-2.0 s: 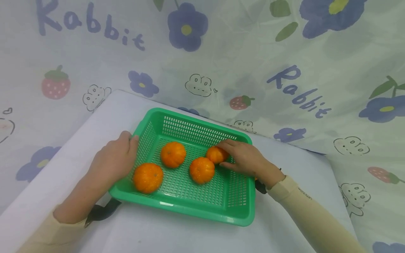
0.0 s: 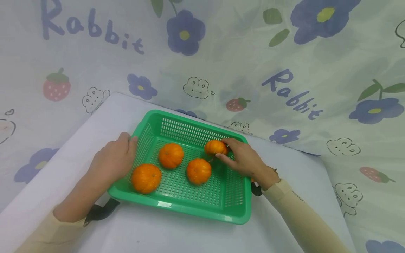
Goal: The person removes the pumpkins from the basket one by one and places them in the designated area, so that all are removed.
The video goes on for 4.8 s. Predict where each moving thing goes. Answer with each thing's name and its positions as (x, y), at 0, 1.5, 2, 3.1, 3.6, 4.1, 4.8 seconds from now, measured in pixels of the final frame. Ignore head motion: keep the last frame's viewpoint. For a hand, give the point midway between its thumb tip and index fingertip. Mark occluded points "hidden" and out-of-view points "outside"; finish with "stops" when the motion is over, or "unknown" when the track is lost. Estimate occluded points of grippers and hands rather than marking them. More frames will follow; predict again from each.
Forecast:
small orange pumpkin: (216, 148) (216, 153) (222, 152) (241, 160) (260, 163) (282, 164) (298, 172)
right hand: (215, 149) (217, 149) (223, 146) (245, 154) (267, 158) (291, 160) (306, 169)

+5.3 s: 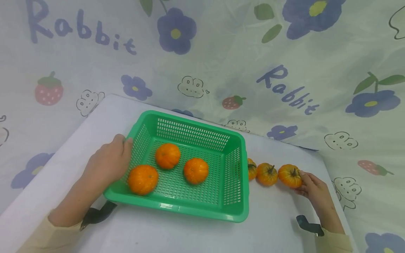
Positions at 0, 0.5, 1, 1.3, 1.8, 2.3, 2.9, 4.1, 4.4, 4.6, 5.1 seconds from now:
small orange pumpkin: (290, 176) (286, 179) stops
right hand: (299, 173) (295, 176) (292, 181) (295, 181) (296, 180) (299, 179) (296, 182) (241, 179) (224, 178) (212, 178) (194, 178)

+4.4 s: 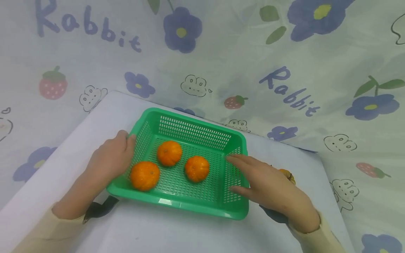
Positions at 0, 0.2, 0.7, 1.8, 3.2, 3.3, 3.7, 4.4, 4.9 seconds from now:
right hand: (225, 176) (214, 175) (196, 175) (194, 169) (189, 172) (190, 172) (190, 171) stops

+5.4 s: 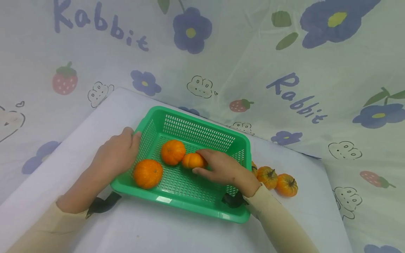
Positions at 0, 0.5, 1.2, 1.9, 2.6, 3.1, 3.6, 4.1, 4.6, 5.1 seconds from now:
small orange pumpkin: (194, 162) (184, 178) (185, 182) (185, 184) (186, 184) (186, 185) (187, 182) (187, 179) (189, 175) (212, 170)
right hand: (190, 164) (189, 169) (186, 177) (186, 181) (186, 180) (186, 181) (185, 177) (185, 173) (189, 168) (214, 163)

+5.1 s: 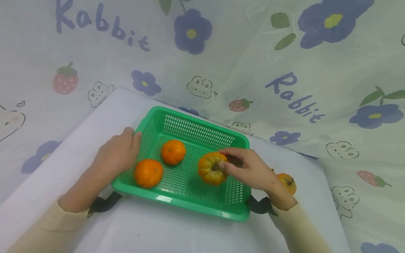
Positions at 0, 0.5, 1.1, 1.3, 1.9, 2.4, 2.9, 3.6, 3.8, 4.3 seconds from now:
small orange pumpkin: (213, 169) (246, 174) (271, 182) (271, 185) (262, 193) (257, 195) (254, 195) stops
right hand: (214, 162) (251, 167) (278, 178) (277, 181) (265, 189) (260, 191) (255, 191) stops

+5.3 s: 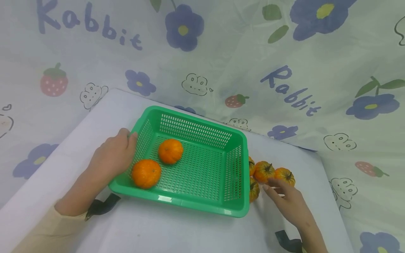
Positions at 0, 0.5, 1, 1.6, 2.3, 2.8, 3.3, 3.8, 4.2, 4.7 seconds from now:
right hand: (262, 185) (255, 181) (232, 174) (193, 168) (163, 161) (163, 155) (159, 151) (160, 153) (163, 153) (164, 153)

